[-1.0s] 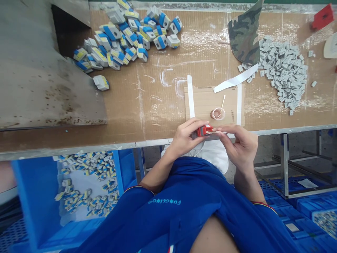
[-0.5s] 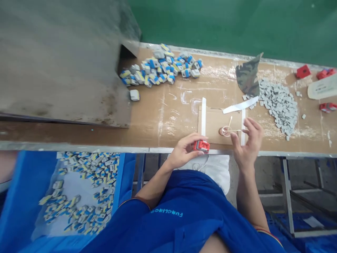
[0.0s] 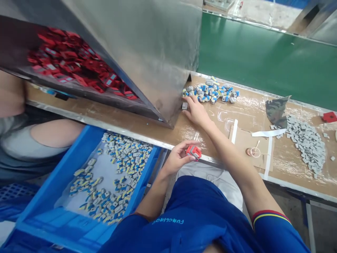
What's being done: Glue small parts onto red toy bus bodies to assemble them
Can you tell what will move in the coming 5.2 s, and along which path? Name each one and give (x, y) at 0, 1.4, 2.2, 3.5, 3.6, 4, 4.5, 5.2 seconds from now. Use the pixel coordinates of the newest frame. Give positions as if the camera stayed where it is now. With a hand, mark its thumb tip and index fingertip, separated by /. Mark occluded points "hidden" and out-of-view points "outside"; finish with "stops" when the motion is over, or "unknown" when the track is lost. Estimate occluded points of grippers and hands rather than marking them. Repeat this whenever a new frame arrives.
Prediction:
red toy bus body: (194, 152) (217, 146) (219, 148) (232, 149) (232, 152) (239, 158) (247, 159) (249, 160)
blue, yellow and grey toy part: (185, 106) (229, 149) (232, 153) (238, 143) (237, 145) (241, 148) (249, 150) (249, 151)
left hand: (197, 159)/(198, 144) (216, 144)/(220, 142) (218, 145)/(224, 143) (236, 151)/(229, 150) (237, 161)/(234, 146) (239, 165)/(246, 143) (246, 166)/(252, 147) (246, 168)/(252, 147)
right hand: (185, 111)/(181, 101) (225, 153)/(230, 140) (230, 157)/(232, 145) (230, 153)/(244, 141) (230, 157)/(244, 143) (235, 163)/(249, 147) (247, 166)/(260, 150) (246, 165)/(259, 150)

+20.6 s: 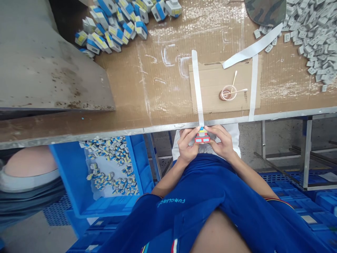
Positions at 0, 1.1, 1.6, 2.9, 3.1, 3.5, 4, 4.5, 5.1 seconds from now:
blue, yellow and grey toy part: (202, 131) (202, 130) (203, 131) (200, 138) (201, 135) (202, 139) (204, 138) (204, 131) (204, 141)
left hand: (201, 138)/(200, 127) (201, 138)/(200, 127) (202, 138)/(200, 127) (199, 156)/(203, 133) (201, 153)/(198, 131) (205, 156)/(201, 137) (204, 154)/(202, 138) (203, 142)/(202, 128) (193, 150)/(204, 134)
right hand: (205, 139)/(203, 127) (205, 139)/(204, 127) (204, 140)/(203, 128) (194, 156)/(197, 136) (201, 154)/(202, 135) (205, 155)/(204, 135) (206, 153)/(204, 136) (208, 140)/(206, 128) (198, 151)/(199, 137)

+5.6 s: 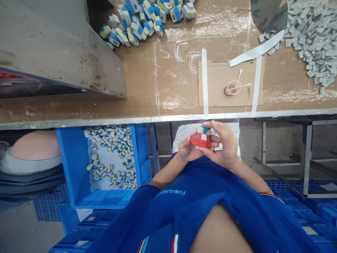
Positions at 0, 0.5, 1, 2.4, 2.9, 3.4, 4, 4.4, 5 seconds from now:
red toy bus body: (201, 141) (183, 123) hidden outside stops
blue, yellow and grey toy part: (204, 131) (185, 109) hidden hidden hidden hidden hidden hidden hidden
red toy bus body: hidden hidden hidden hidden hidden hidden (191, 98) (201, 98) (214, 96)
left hand: (189, 133)/(209, 142) (171, 117)/(194, 107) unknown
right hand: (196, 148)/(212, 123) (230, 134)/(249, 109) (278, 89)/(274, 85) (271, 91)/(273, 85) (269, 91)/(267, 89) (271, 89)/(266, 88) (275, 89)/(269, 87) (275, 90)/(269, 88) (244, 85)/(240, 85)

